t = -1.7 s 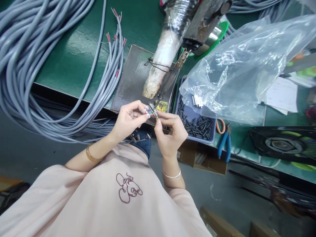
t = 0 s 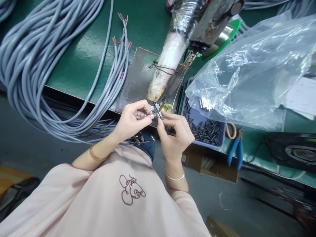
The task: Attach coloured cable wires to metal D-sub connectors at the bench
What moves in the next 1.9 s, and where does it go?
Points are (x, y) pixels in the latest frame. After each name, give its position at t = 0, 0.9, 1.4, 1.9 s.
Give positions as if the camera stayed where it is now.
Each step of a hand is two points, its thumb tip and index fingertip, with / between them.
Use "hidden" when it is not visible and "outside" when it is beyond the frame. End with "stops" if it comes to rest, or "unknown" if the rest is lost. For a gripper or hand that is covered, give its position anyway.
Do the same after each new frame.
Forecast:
metal D-sub connector on a cable with coloured wires: (157, 111) (160, 130) (155, 129) (153, 121)
left hand: (153, 119)/(149, 118) (158, 135)/(151, 129) (151, 135)/(152, 140) (155, 129)/(146, 127)
right hand: (159, 119)/(160, 125) (160, 134)/(163, 139) (161, 125)/(164, 131) (166, 129)/(167, 130)

